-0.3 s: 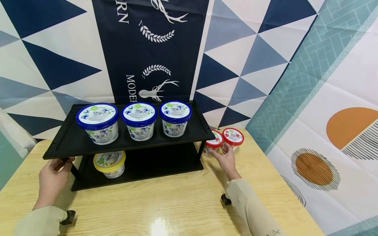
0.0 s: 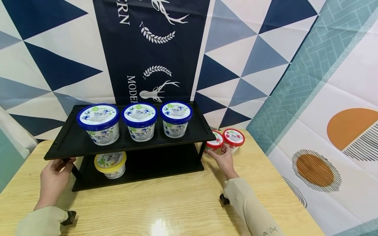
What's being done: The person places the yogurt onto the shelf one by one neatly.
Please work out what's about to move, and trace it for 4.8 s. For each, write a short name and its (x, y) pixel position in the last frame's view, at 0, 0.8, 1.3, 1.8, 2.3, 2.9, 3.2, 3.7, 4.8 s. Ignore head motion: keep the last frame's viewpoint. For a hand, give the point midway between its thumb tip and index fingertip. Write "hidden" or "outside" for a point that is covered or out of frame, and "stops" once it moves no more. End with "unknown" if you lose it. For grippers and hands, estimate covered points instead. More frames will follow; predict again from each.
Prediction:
red-lidded yogurt cup: (216, 143) (216, 142) (216, 143) (215, 142) (216, 143) (216, 142) (216, 142) (216, 143) (220, 151)

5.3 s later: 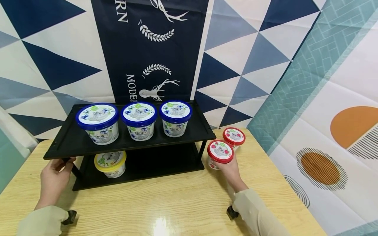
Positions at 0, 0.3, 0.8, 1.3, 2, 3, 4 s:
red-lidded yogurt cup: (219, 155) (218, 156) (215, 158) (211, 160) (203, 161) (190, 157) (184, 156)
right hand: (226, 153) (224, 153) (222, 157) (218, 157) (209, 158) (196, 157) (188, 154)

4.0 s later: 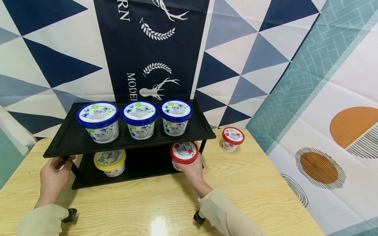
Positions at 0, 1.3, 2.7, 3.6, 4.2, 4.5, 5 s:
red-lidded yogurt cup: (184, 155) (172, 154) (157, 155) (155, 155) (152, 155) stops
right hand: (188, 153) (177, 152) (163, 152) (161, 151) (158, 151) stops

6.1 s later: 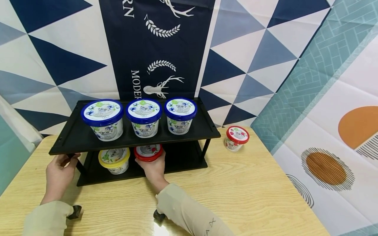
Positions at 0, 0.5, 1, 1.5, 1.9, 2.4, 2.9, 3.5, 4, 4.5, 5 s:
right hand: (155, 150) (154, 151) (153, 152) (153, 151) (153, 151) (153, 151) (153, 153) (155, 155) (171, 154) (190, 151) (210, 150)

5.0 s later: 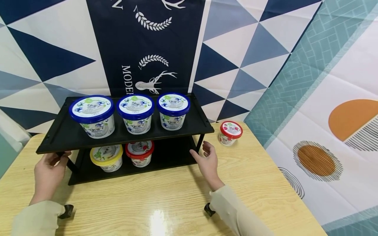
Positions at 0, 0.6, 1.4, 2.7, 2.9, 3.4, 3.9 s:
right hand: (204, 145) (232, 144) (241, 139) (238, 136) stops

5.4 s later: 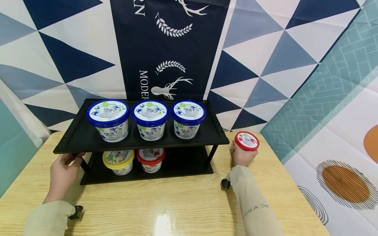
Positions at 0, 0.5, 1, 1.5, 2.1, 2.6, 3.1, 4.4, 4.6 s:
red-lidded yogurt cup: (245, 144) (246, 144) (246, 144) (248, 147) (251, 147) (248, 149) (246, 152) (241, 158) (238, 159)
right hand: (252, 144) (252, 144) (253, 144) (255, 146) (258, 145) (255, 148) (253, 152) (246, 157) (244, 158)

